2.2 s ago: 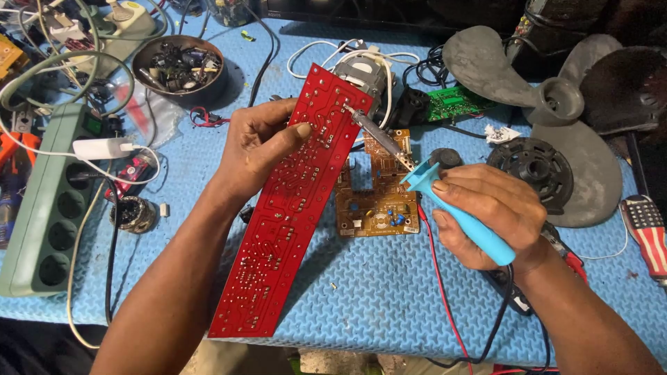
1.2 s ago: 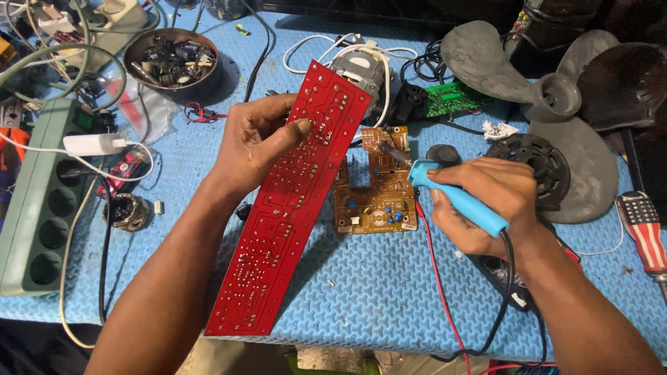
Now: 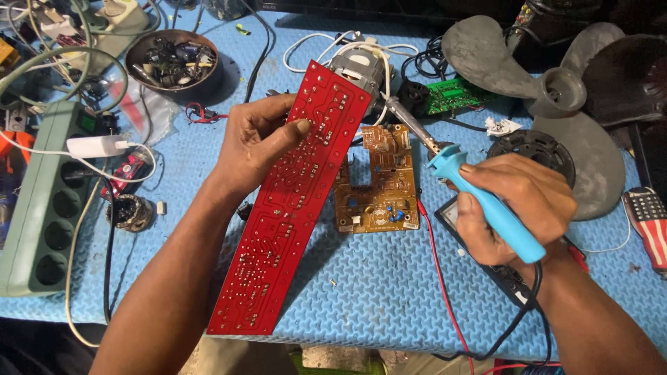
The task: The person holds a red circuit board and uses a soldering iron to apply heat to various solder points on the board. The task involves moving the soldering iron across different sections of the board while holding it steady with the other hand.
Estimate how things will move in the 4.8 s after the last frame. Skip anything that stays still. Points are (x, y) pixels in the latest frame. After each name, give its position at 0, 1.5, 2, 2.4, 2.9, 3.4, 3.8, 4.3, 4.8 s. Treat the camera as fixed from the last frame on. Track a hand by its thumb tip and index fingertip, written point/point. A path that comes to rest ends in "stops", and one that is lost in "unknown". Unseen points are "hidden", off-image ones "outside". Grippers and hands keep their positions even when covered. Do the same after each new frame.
blue-handled soldering iron: (456, 172) (432, 176) (433, 175) (447, 175) (444, 174) (436, 170) (441, 170) (444, 174) (432, 180)
right hand: (464, 192)/(467, 171) (442, 207)/(445, 184) (444, 207)/(447, 183) (457, 204)/(458, 180) (452, 188)/(450, 173) (441, 181)/(442, 170) (448, 183)/(448, 171) (453, 204)/(458, 179) (442, 205)/(444, 186)

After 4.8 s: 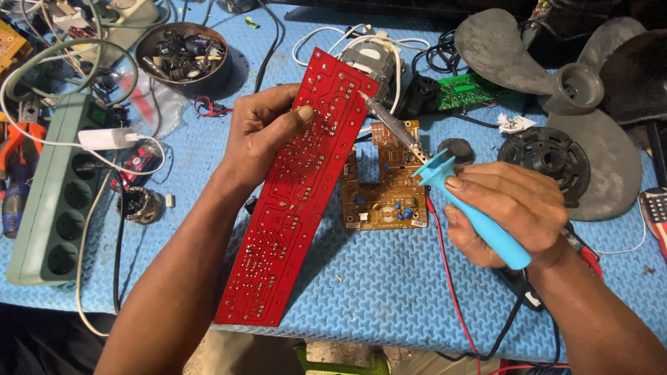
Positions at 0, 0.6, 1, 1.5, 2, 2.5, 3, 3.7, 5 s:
long red circuit board: (295, 186) (290, 178) (291, 169) (293, 160) (291, 156) (290, 156) stops
blue-handled soldering iron: (443, 177) (424, 193) (410, 197) (404, 204) (396, 209) (397, 210) (423, 205) (434, 177) (438, 173)
left hand: (308, 112)/(326, 101) (293, 100)/(315, 94) (283, 89)/(302, 93) (272, 80)/(294, 69) (265, 80)/(288, 61) (262, 78)/(285, 60) (266, 78)/(288, 67) stops
right hand: (452, 203)/(456, 184) (433, 222)/(430, 206) (416, 225)/(414, 211) (412, 232)/(408, 217) (407, 243)/(400, 223) (407, 242)/(402, 224) (438, 229)/(429, 217) (444, 187)/(433, 177) (445, 183)/(438, 174)

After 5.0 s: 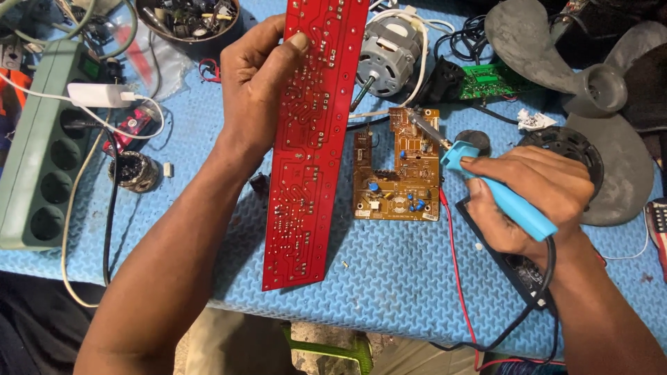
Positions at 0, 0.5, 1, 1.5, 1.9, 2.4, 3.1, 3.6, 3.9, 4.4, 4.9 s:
blue-handled soldering iron: (468, 165) (469, 164) (450, 183) (423, 196) (422, 199) (419, 200) (425, 201) (472, 176) (468, 168) stops
right hand: (475, 175)/(467, 165) (476, 175)/(469, 164) (450, 214)/(452, 200) (429, 231)/(430, 214) (428, 235)/(428, 216) (427, 235)/(424, 216) (435, 231)/(428, 217) (476, 199)/(472, 177) (474, 184)/(470, 170) (475, 176)/(468, 164) (471, 175)/(465, 163)

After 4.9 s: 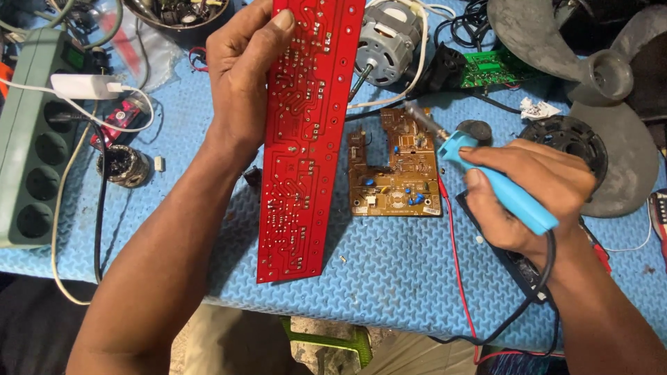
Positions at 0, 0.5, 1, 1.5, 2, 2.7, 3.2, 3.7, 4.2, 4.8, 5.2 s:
blue-handled soldering iron: (467, 155) (455, 161) (483, 177) (485, 168) (500, 152) (486, 168) (484, 168) (482, 179) (508, 153) (459, 121) (417, 150)
left hand: (282, 21)/(312, 6) (284, 19)/(314, 4) (284, 19)/(309, 24) (283, 18)/(313, 8) (285, 21)/(297, 42) (286, 23)/(290, 50) (286, 23)/(276, 56) (286, 22)/(271, 58) (286, 24)/(280, 55) (281, 20)/(261, 58) (273, 21)/(245, 62)
right hand: (472, 167)/(466, 154) (458, 165)/(451, 159) (495, 213)/(490, 184) (515, 188)/(494, 163) (519, 151)/(507, 142) (501, 165)/(485, 157) (500, 168)/(483, 159) (492, 182)/(477, 175) (529, 153)/(513, 144) (428, 197)/(447, 165) (419, 218)/(414, 189)

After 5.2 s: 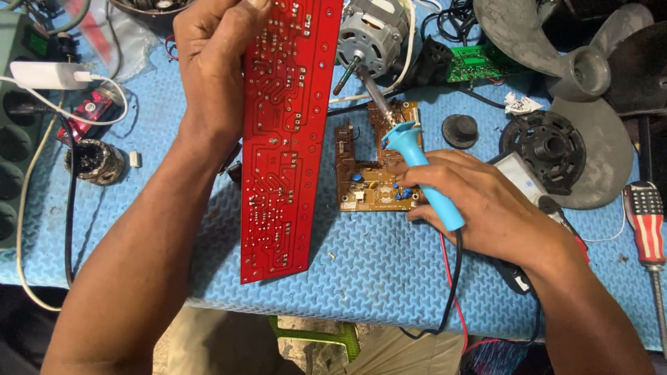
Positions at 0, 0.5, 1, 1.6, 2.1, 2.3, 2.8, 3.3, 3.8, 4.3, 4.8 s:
long red circuit board: (286, 120) (286, 119) (285, 117) (285, 117) (284, 117) (285, 117) (287, 117) (293, 115) (302, 114) (298, 114) (296, 114)
blue-handled soldering iron: (406, 145) (402, 151) (405, 149) (405, 156) (404, 156) (402, 151) (448, 128) (480, 144) (427, 184) (411, 191) (409, 189)
brown notched circuit board: (381, 166) (382, 164) (383, 165) (386, 163) (384, 157) (381, 151) stops
left hand: (257, 8)/(227, 51) (256, 3)/(226, 44) outside/(235, 39) outside/(263, 26) outside/(260, 25) outside/(266, 24) outside/(239, 42) outside/(279, 4) outside/(285, 19) outside/(290, 7) outside
right hand: (408, 213)/(403, 185) (410, 211)/(399, 182) (408, 210)/(401, 183) (422, 213)/(402, 192) (430, 205)/(403, 190) (406, 202)/(398, 182) (423, 180)/(434, 165) (484, 195)/(478, 153) (442, 213)/(440, 186) (429, 224)/(419, 199) (428, 223)/(417, 198)

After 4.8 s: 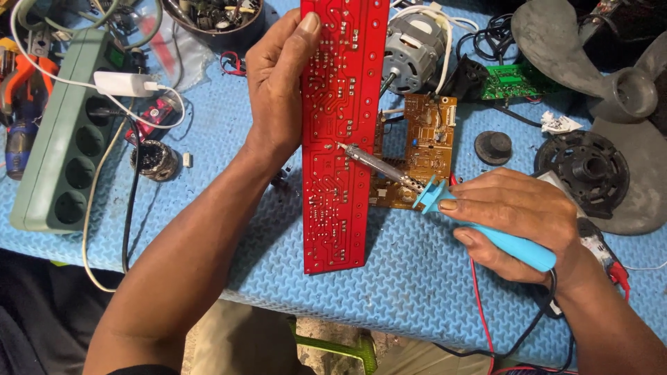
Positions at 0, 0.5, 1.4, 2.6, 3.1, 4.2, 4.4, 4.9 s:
blue-handled soldering iron: (441, 200) (442, 199) (444, 201) (459, 201) (511, 182) (495, 175) (495, 176) (518, 172)
left hand: (309, 26)/(341, 22) (310, 28)/(342, 23) (310, 25)/(341, 23) (306, 25)/(337, 31) (308, 25)/(309, 62) (309, 27)/(310, 61) (309, 26)/(310, 62) (311, 23)/(337, 34)
right hand: (458, 235)/(448, 210) (460, 231)/(449, 210) (466, 230)/(453, 208) (483, 230)/(470, 207) (525, 197)/(510, 183) (506, 178)/(492, 168) (503, 180)/(491, 168) (531, 192)/(522, 170)

